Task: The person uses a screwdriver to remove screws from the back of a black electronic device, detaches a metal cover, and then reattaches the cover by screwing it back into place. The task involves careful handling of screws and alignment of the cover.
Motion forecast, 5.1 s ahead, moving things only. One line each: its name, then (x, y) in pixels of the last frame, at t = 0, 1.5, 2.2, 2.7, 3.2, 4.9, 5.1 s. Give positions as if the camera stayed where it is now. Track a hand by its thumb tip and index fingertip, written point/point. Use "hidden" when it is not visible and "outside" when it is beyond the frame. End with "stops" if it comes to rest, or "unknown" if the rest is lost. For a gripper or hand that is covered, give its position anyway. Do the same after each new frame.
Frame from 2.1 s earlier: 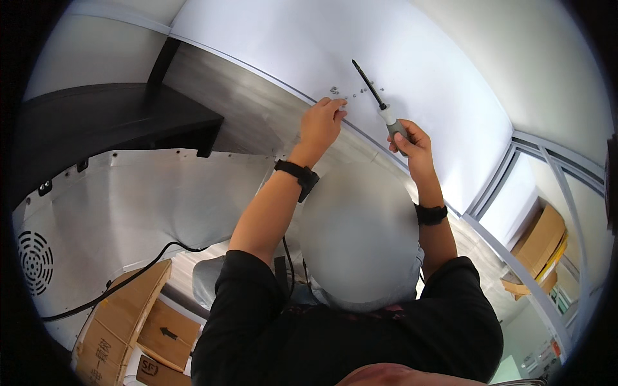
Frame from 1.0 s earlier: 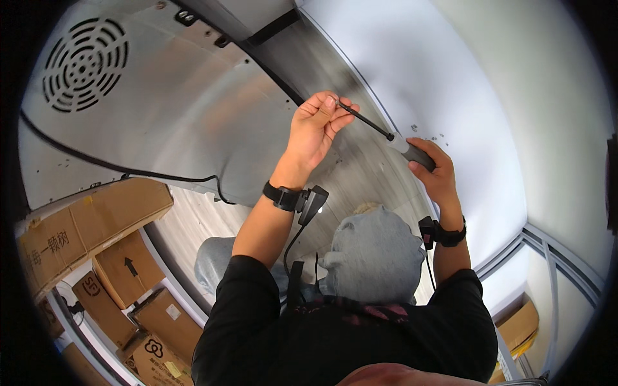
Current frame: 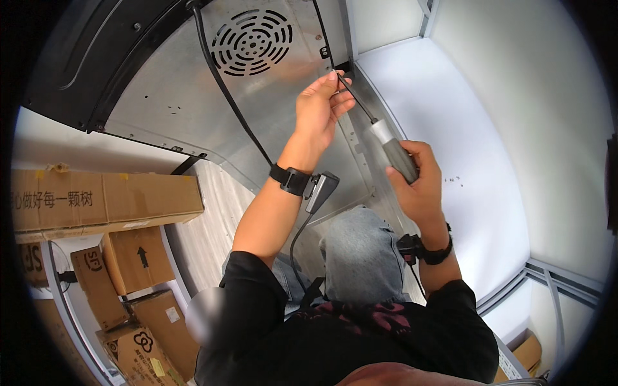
gray-handled screwdriver: (379, 127) (359, 122) (361, 117) (356, 121) (359, 119) (445, 169) (457, 183)
left hand: (332, 73)/(343, 75) (338, 80)/(352, 83) (341, 76)/(352, 83) (339, 79)/(349, 86) (342, 80)/(353, 85) (419, 155)/(423, 147) (421, 174)/(425, 166)
right hand: (391, 169)/(402, 147) (370, 168)/(390, 141) (374, 161)/(394, 140) (372, 159)/(390, 142) (372, 157)/(390, 139) (450, 190)/(452, 183) (457, 200)/(459, 194)

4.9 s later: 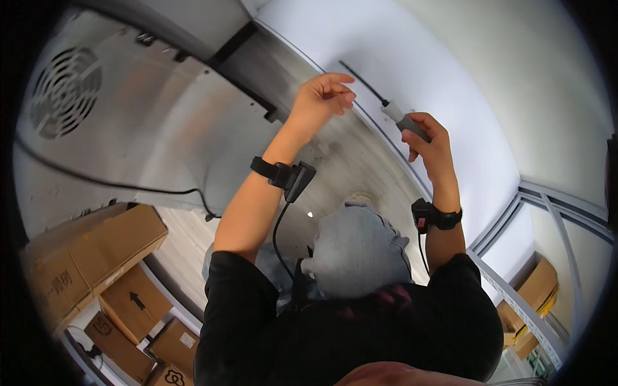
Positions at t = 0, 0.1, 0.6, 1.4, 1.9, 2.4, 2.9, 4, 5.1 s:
gray-handled screwdriver: (390, 108) (412, 118) (415, 133) (354, 128) (332, 116) (324, 92) (288, 84) (270, 114) (253, 106)
small silver screw: hidden hidden hidden (295, 105) (265, 105) (246, 80) (235, 82) (219, 68) (207, 72)
left hand: (349, 100)/(352, 88) (364, 119)/(366, 109) (379, 122)/(378, 117) (290, 106)/(297, 105) (257, 106)/(267, 103) (237, 79)/(249, 77) (228, 84)/(237, 81) (215, 72)/(227, 68) (217, 75)/(228, 70)
right hand: (404, 132)/(404, 122) (418, 141)/(419, 132) (421, 153)/(422, 143) (374, 144)/(368, 126) (357, 131)/(348, 108) (354, 111)/(354, 90) (332, 98)/(327, 74) (293, 151)/(299, 128) (278, 138)/(286, 115)

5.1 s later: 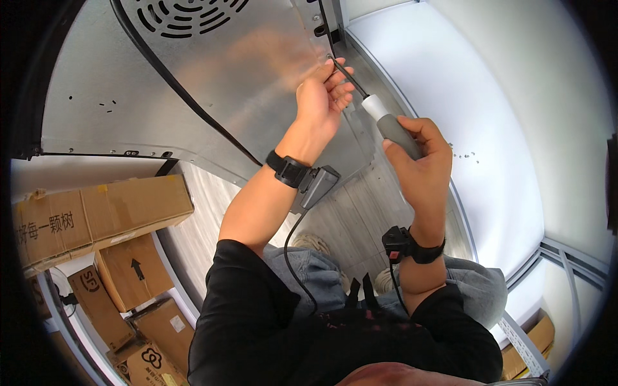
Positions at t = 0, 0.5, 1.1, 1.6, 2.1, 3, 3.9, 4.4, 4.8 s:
gray-handled screwdriver: (372, 103) (372, 103) (373, 99) (375, 100) (374, 100) (441, 88) (472, 206) (463, 195) (438, 156)
small silver screw: hidden hidden hidden hidden hidden hidden (459, 149) (472, 147) (415, 93)
left hand: (329, 64)/(342, 63) (333, 64)/(345, 65) (337, 64)/(348, 63) (340, 61)/(347, 66) (330, 61)/(344, 63) (376, 80)/(387, 82) (459, 152)/(460, 148) (472, 142)/(471, 140) (411, 91)/(418, 90)
right hand: (389, 140)/(400, 122) (396, 142)/(414, 125) (401, 140)/(419, 127) (402, 140)/(430, 118) (414, 137)/(419, 127) (454, 140)/(439, 121) (461, 217)/(462, 214) (459, 210)/(461, 204) (441, 179)/(448, 166)

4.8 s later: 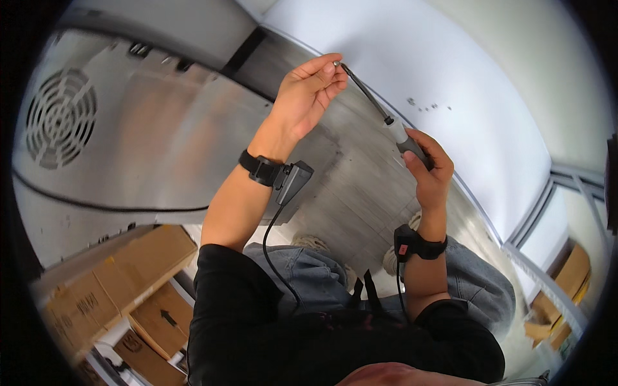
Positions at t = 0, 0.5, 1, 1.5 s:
gray-handled screwdriver: (393, 125) (350, 129) (353, 138) (354, 159)
small silver screw: (337, 64) (268, 99) (289, 114) (314, 129)
left hand: (330, 64)/(340, 59) (260, 98)/(268, 91) (283, 112)/(291, 110) (310, 126)/(316, 128)
right hand: (405, 151)/(410, 132) (375, 152)/(369, 130) (375, 156)/(377, 135) (368, 178)/(372, 164)

